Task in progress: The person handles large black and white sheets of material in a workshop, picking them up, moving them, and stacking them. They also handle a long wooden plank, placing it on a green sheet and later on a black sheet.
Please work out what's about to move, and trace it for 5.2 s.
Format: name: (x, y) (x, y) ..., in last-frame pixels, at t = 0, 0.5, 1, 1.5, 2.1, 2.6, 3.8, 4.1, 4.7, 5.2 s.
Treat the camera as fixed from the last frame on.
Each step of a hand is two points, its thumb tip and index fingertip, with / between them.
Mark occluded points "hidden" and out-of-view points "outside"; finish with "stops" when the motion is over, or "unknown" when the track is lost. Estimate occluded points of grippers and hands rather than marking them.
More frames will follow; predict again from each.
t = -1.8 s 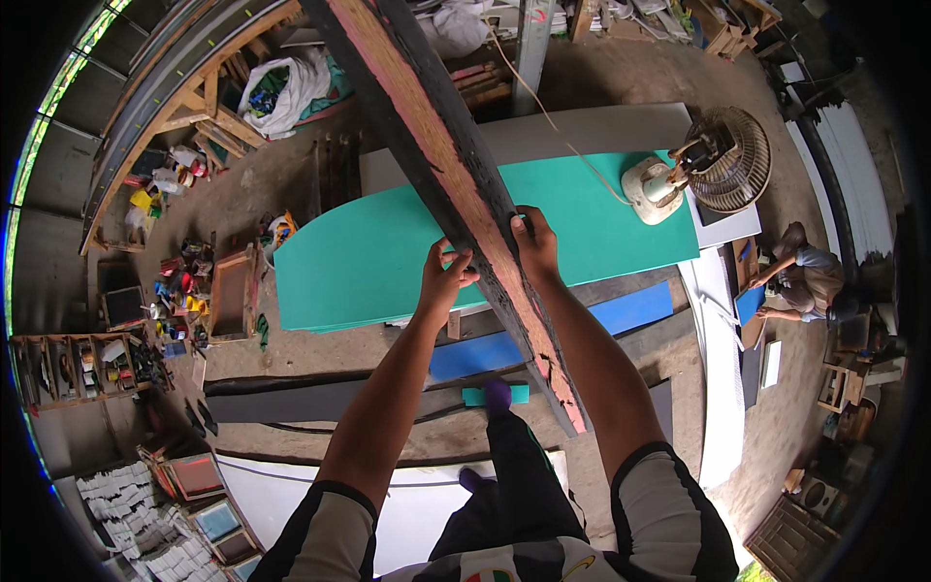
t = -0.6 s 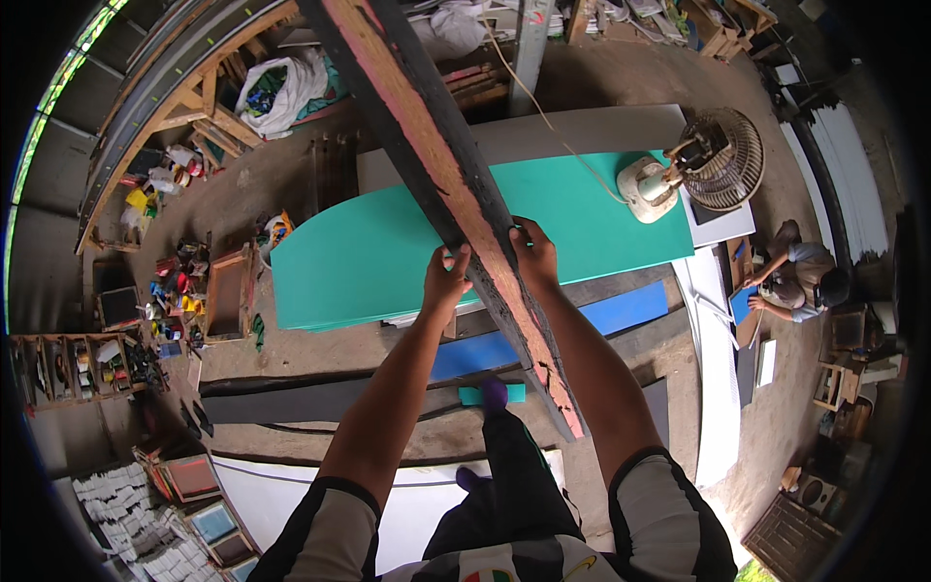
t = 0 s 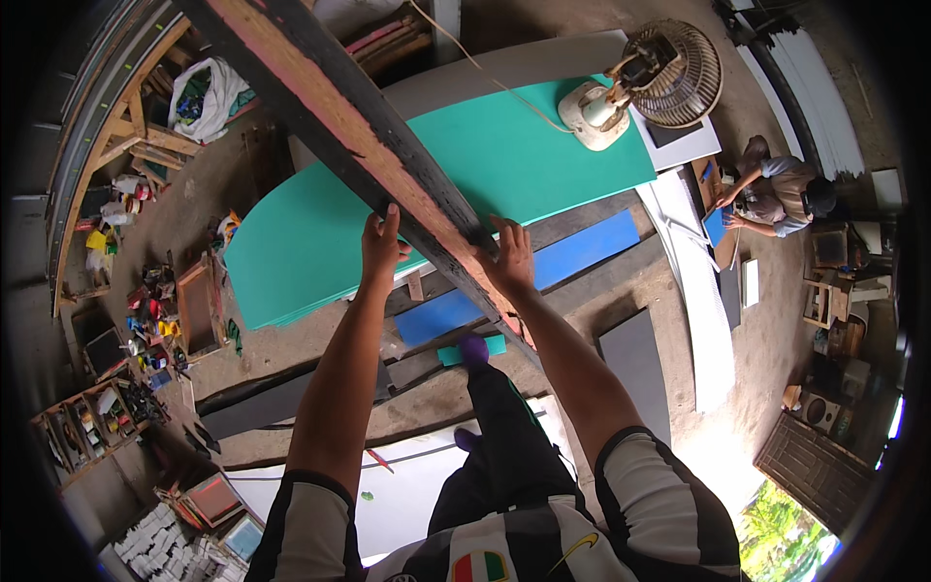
long black and pink wooden plank: (371, 153) (419, 173) (448, 145) stops
red utility knife: (380, 460) (380, 460) (380, 460) (380, 460) (380, 460) (393, 459) (359, 385) (355, 303) (354, 213) (364, 227)
small round green object: (367, 496) (367, 496) (367, 496) (367, 496) (367, 496) (376, 487) (320, 420) (320, 420) (320, 420) hidden
left hand: (393, 203)/(393, 213) (383, 208)/(382, 209) (378, 368)/(376, 360) (372, 490)/(360, 487) (393, 499)/(391, 505) (387, 483)/(382, 483) (354, 418)/(361, 410) (346, 366)/(342, 352) (381, 299)/(362, 265) (374, 352)/(374, 338)
right hand: (475, 249)/(494, 216) (494, 256)/(512, 242) (425, 345)/(434, 328) (382, 470)/(376, 455) (394, 467)/(384, 463) (392, 448)/(390, 448) (368, 380)/(376, 387) (370, 305)/(379, 295) (383, 240)/(377, 217) (399, 356)/(407, 337)

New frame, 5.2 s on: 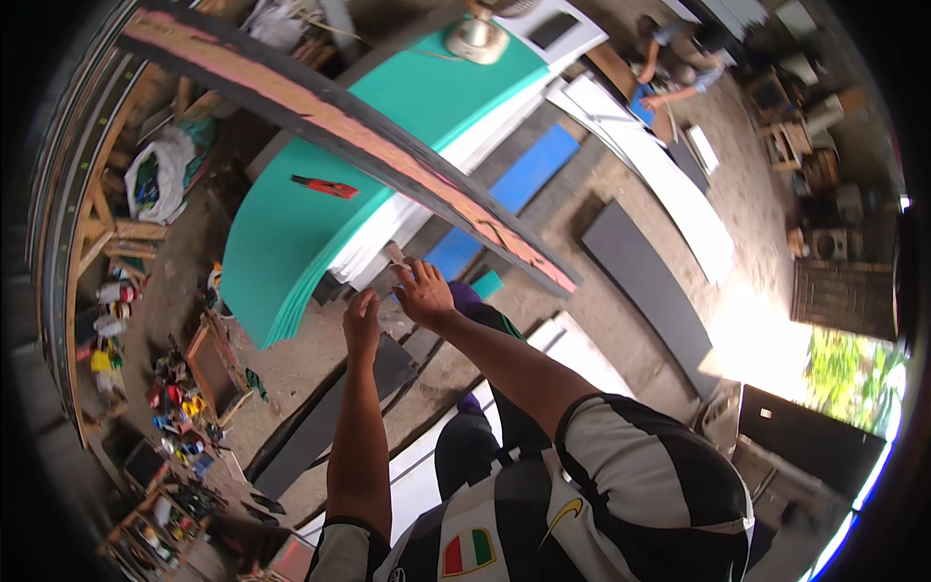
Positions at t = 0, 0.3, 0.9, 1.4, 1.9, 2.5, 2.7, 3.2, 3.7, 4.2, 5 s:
large black foam sheet: (622, 565) (622, 565) (622, 565) (622, 565) (622, 565) (622, 565) (622, 565) (622, 565) (622, 565) (622, 565) outside
left hand: (374, 298)/(369, 290) (451, 376)/(444, 363) (617, 417)/(607, 415) (674, 495)/(663, 494) (649, 545)/(639, 542) outside/(616, 580) outside outside outside outside outside
right hand: (396, 289)/(396, 268) (484, 371)/(491, 352) (617, 429)/(634, 419) (673, 502)/(682, 503) (650, 554)/(651, 558) outside outside outside outside outside outside

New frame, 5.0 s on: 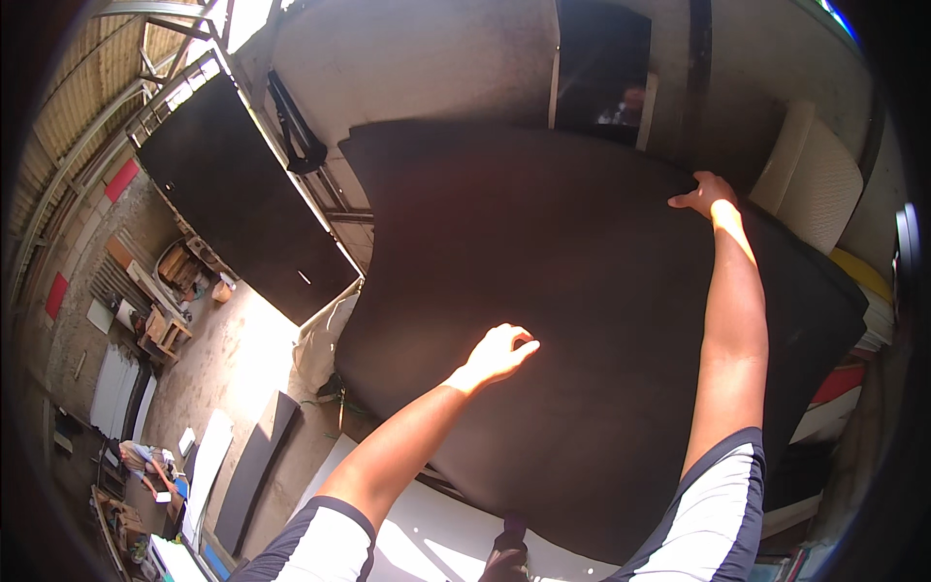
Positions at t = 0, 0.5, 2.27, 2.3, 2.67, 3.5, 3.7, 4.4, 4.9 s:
large black foam sheet: (560, 320) (591, 380) hidden hidden hidden hidden hidden outside outside
left hand: (539, 346)/(531, 340) (610, 289)/(599, 243) unknown
right hand: (677, 202)/(700, 176) (708, 249)/(747, 237) unknown

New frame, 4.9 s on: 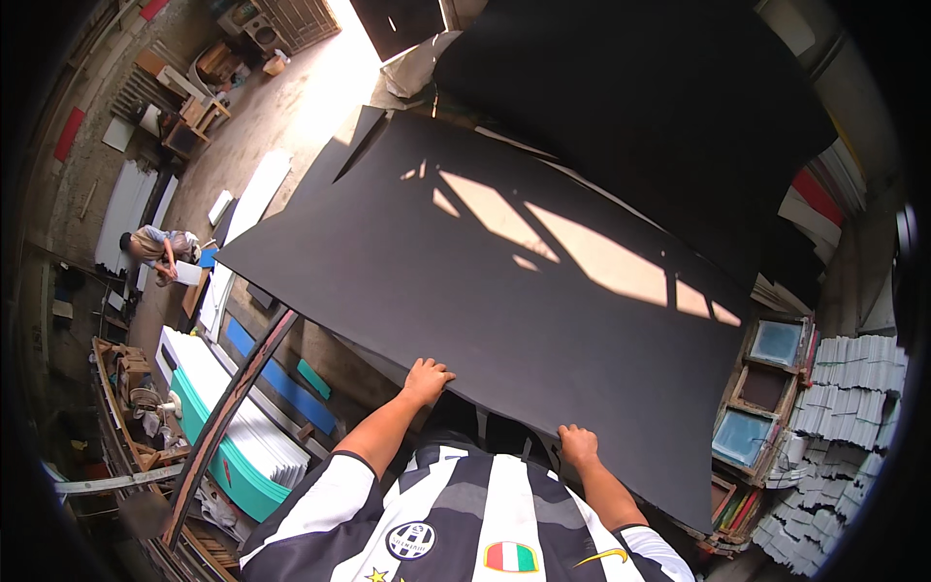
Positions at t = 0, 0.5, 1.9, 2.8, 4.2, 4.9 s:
large black foam sheet: (502, 298) (520, 310) (565, 340) stops
left hand: (441, 386)/(451, 378) (422, 409)/(426, 400) (500, 428)/(505, 418) (532, 562)/(533, 553) (646, 572)/(643, 565) (651, 553)/(644, 553)
right hand: (566, 442)/(564, 436) (526, 456)/(526, 451) (518, 463)/(523, 459) (533, 581)/(534, 578) outside (678, 555)/(681, 551)

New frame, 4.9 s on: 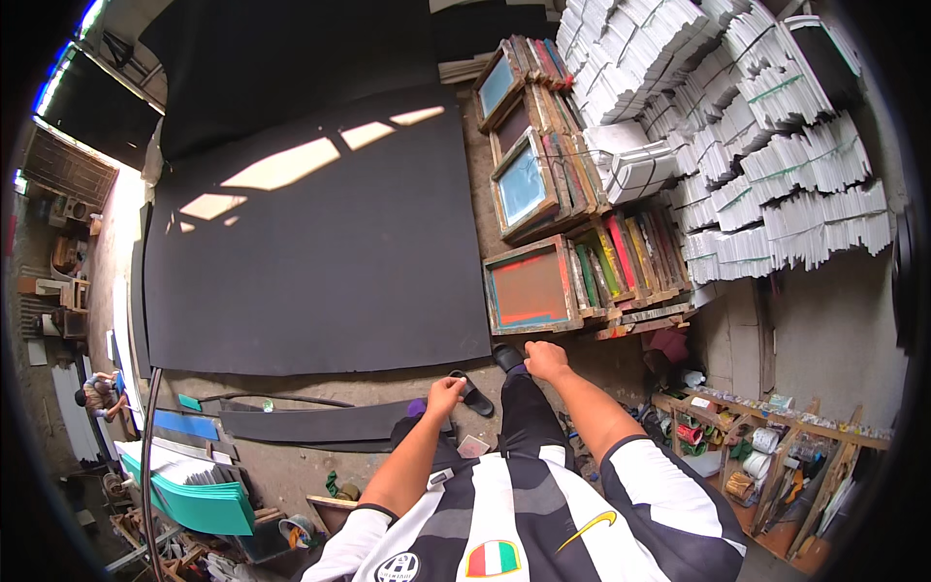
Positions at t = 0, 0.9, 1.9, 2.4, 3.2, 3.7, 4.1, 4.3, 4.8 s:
large black foam sheet: (313, 247) (313, 247) (352, 239) (378, 219) (442, 208) (416, 229) stops
left hand: (464, 377)/(463, 382) (454, 365)/(462, 369) (412, 354)/(411, 370) (464, 353)/(467, 365) (582, 330)/(580, 348) (567, 299)/(561, 315) (483, 304)/(489, 313) (429, 319)/(438, 324) (314, 370)/(324, 372)
right hand: (527, 361)/(531, 353) (473, 303)/(491, 287) (445, 229)/(450, 233) (493, 203)/(497, 203) (616, 190)/(623, 187) (623, 194)/(632, 178) (552, 222)/(554, 195) (480, 283)/(475, 261) (359, 318)/(354, 301)

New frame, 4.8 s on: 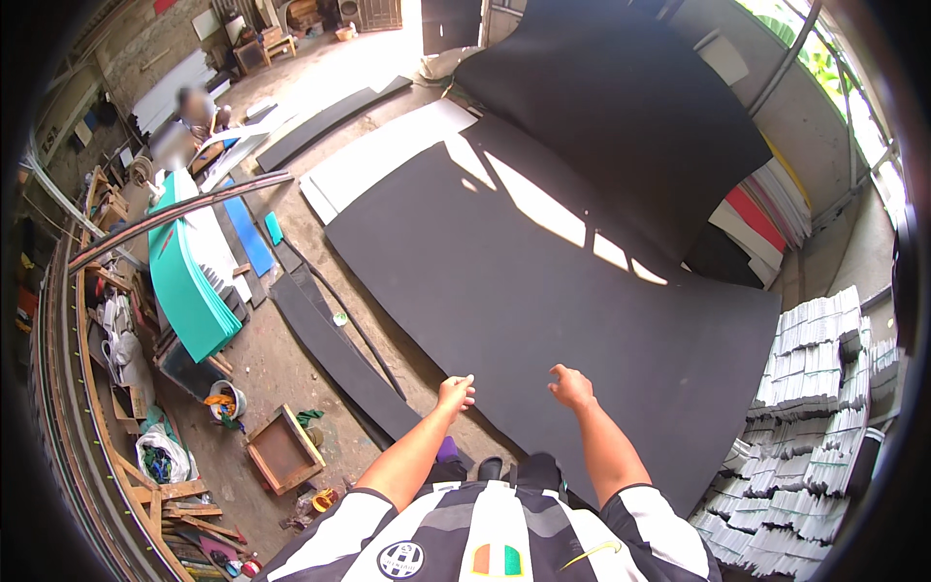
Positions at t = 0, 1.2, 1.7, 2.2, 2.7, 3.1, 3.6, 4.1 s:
large black foam sheet: (611, 124) (611, 124) (611, 124) (611, 124) (611, 124) (611, 124) (606, 50) (610, 35)
left hand: (471, 375)/(470, 382) (552, 151)/(547, 161) (553, 110)/(548, 119) (563, 62)/(560, 68) (594, 50)/(593, 54) (584, 55)/(582, 60) (572, 56)/(571, 62) (593, 31)/(593, 35)
right hand: (552, 387)/(556, 372) (587, 163)/(590, 153) (583, 122)/(586, 115) (595, 81)/(599, 76) (642, 45)/(652, 41) (657, 44)/(670, 37) (659, 35)/(669, 33) (653, 17)/(662, 17)

